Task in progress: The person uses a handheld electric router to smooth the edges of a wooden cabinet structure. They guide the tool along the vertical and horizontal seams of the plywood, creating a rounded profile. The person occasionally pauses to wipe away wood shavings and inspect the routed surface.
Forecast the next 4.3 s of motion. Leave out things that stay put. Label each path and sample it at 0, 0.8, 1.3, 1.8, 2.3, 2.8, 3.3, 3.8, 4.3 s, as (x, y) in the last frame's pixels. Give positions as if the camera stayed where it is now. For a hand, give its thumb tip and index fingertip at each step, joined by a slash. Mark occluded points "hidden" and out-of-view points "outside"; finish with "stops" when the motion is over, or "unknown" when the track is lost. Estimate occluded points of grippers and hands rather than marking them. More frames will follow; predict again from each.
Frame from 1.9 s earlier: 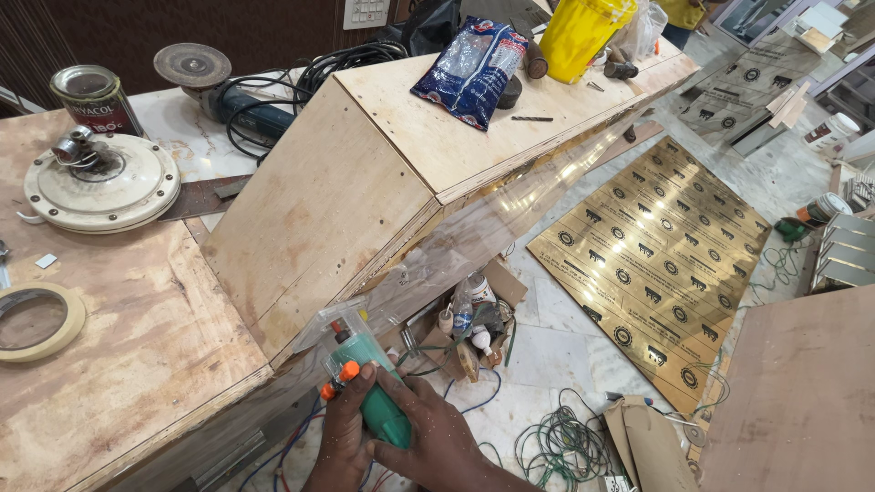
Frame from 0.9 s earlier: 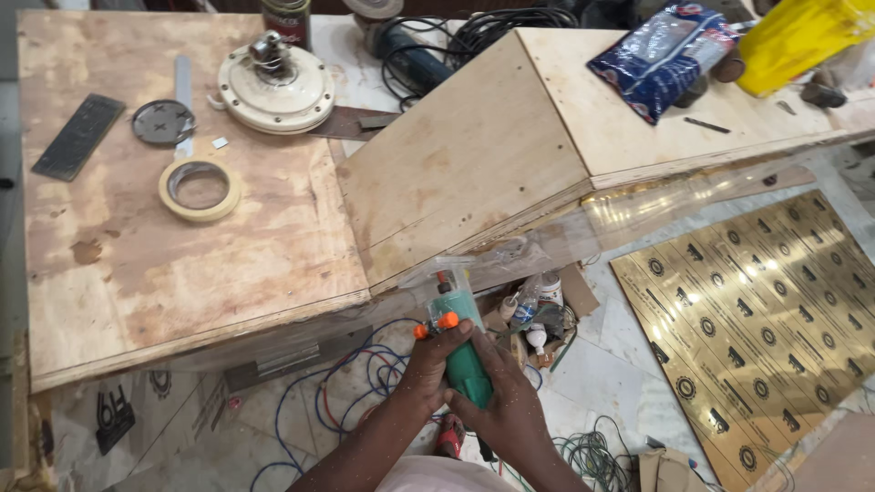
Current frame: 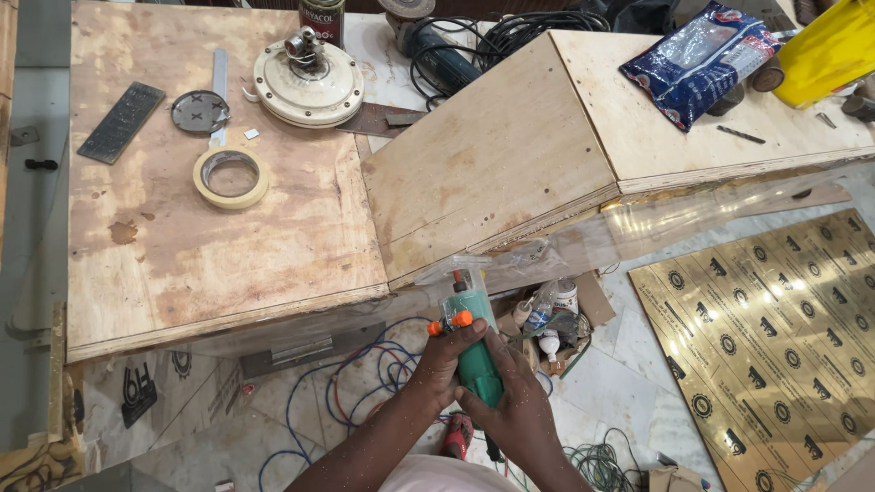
green handheld electric router: (474, 340) (470, 342) (467, 342) (464, 344) (462, 344) (459, 346) (456, 347) stops
left hand: (478, 325)/(483, 323) (476, 328)/(482, 325) (472, 329)/(478, 325) (469, 330)/(476, 326) (468, 330)/(478, 326) (465, 332)/(476, 327) (461, 332)/(473, 328) stops
right hand: (461, 395)/(491, 327) (457, 398)/(487, 327) (452, 398)/(482, 329) (449, 398)/(482, 329) (447, 399)/(480, 331) (445, 399)/(476, 331) (443, 400)/(473, 332) stops

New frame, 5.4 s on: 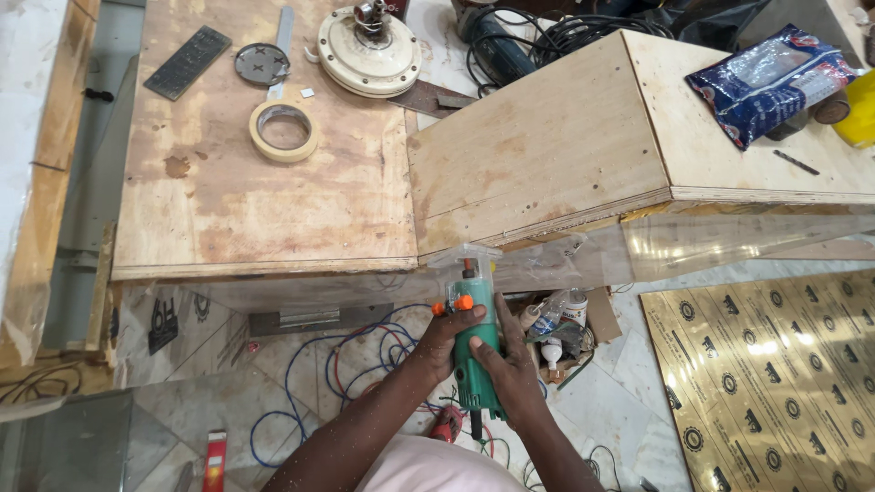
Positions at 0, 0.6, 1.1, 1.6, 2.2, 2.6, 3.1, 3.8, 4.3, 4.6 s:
green handheld electric router: (473, 328) (461, 321) (457, 322) (457, 323) (454, 321) (450, 323) stops
left hand: (478, 312)/(487, 305) (473, 293)/(479, 297) (467, 290)/(474, 299) (466, 292)/(474, 302) (464, 291)/(471, 297) (459, 291)/(468, 298) stops
right hand: (476, 343)/(499, 300) (464, 332)/(484, 288) (458, 329)/(482, 287) (458, 330)/(482, 286) (456, 327)/(478, 284) (451, 327)/(475, 284) stops

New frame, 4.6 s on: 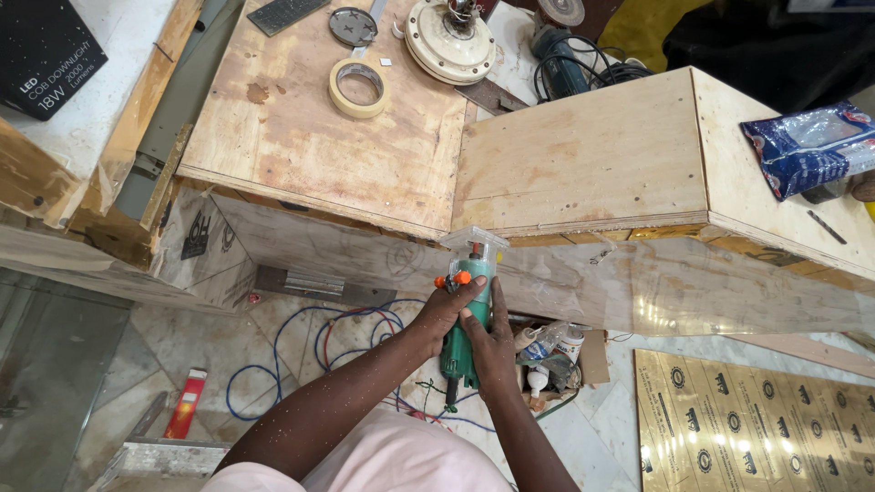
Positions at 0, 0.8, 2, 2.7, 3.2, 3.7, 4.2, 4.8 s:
left hand: (480, 282)/(483, 294) (476, 283)/(481, 294) (471, 281)/(478, 293) (470, 282)/(476, 291) (467, 281)/(475, 289) stops
right hand: (465, 314)/(496, 281) (461, 315)/(494, 282) (457, 313)/(489, 280) (455, 314)/(491, 281) (452, 313)/(488, 280) stops

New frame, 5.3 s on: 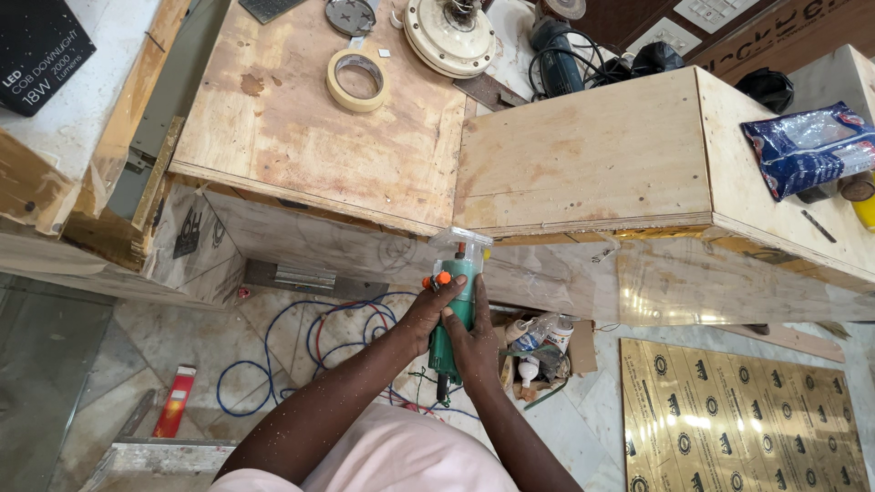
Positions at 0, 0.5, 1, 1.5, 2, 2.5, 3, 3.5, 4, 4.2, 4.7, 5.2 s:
green handheld electric router: (453, 307) (450, 308) (449, 307) (448, 306) (447, 306) (447, 306) (445, 306) (444, 305) (443, 306) (442, 306) (460, 324) (555, 379)
left hand: (461, 280)/(469, 288) (458, 280)/(467, 288) (456, 279)/(466, 287) (454, 279)/(465, 285) (453, 278)/(464, 288) (453, 279)/(462, 286) (451, 279)/(463, 285) (450, 280)/(461, 284) (448, 280)/(459, 285) (447, 280)/(459, 285) (467, 302)/(477, 303) (577, 379)/(574, 362)
right hand: (447, 313)/(484, 279) (445, 312)/(481, 280) (443, 311)/(479, 278) (442, 310)/(478, 277) (441, 312)/(477, 277) (440, 311)/(478, 277) (438, 311)/(476, 277) (437, 311)/(474, 278) (436, 313)/(472, 279) (435, 313)/(471, 278) (453, 334)/(492, 296) (536, 403)/(572, 371)

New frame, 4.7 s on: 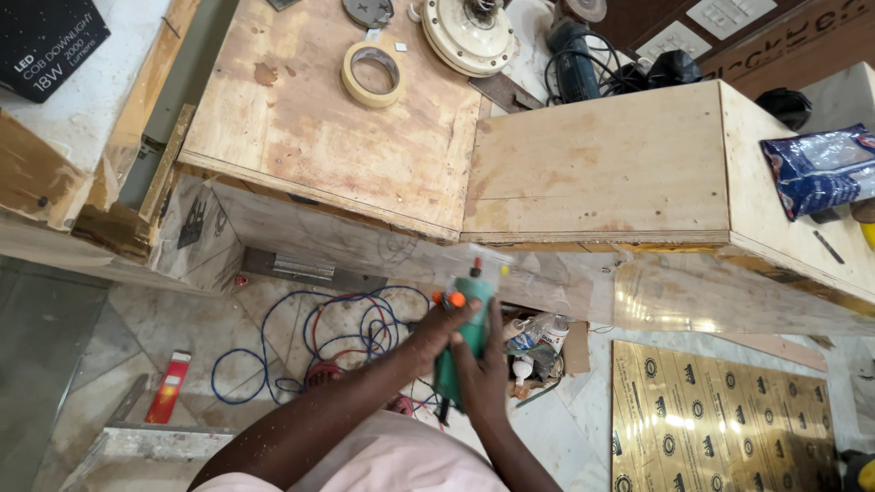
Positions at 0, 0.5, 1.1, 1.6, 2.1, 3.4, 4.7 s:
green handheld electric router: (465, 328) (561, 388) (656, 435) (726, 421) (713, 416) (693, 411) (663, 394)
left hand: (474, 306)/(482, 307) (585, 391)/(581, 372) (660, 454)/(645, 394) outside/(703, 456) (620, 472)/(678, 450) (600, 308)/(617, 267) (505, 281)/(518, 239)
right hand: (457, 338)/(498, 301) (541, 412)/(576, 379) (643, 446)/(641, 406) (712, 421)/(698, 399) (704, 424)/(695, 402) (677, 407)/(687, 391) (647, 395)/(657, 376)

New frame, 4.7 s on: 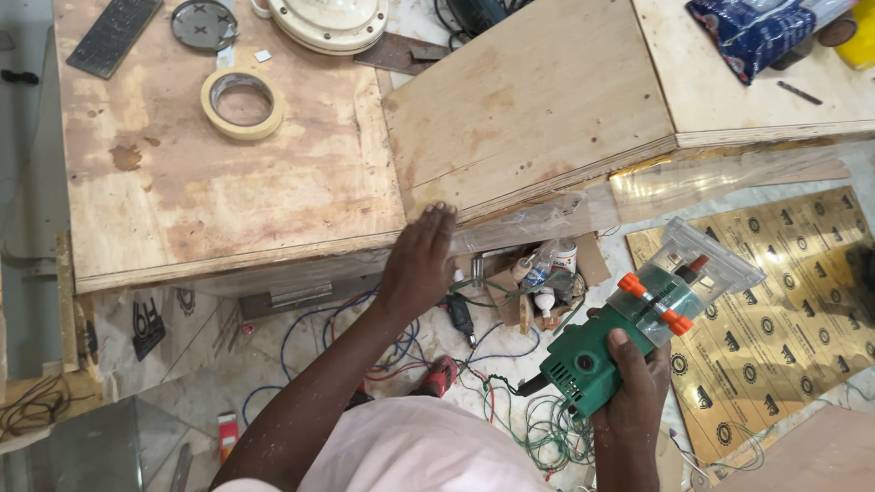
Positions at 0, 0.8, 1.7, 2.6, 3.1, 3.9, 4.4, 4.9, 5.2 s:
green handheld electric router: (636, 325) (598, 320) (572, 329) (675, 354) (674, 363) (629, 330) (627, 329) (622, 326) (620, 323)
left hand: (452, 258)/(447, 212) (419, 258)/(415, 235) (465, 294)/(433, 300) (585, 198)/(586, 196) (577, 216)/(578, 211) (627, 168)/(618, 154) (640, 169)/(636, 132) (622, 153)/(637, 104) (562, 162)/(580, 128)
right hand: (617, 335)/(629, 305) (573, 335)/(590, 303) (552, 337)/(576, 303) (663, 367)/(666, 320) (662, 380)/(663, 328) (609, 335)/(630, 309) (606, 332)/(627, 313) stops

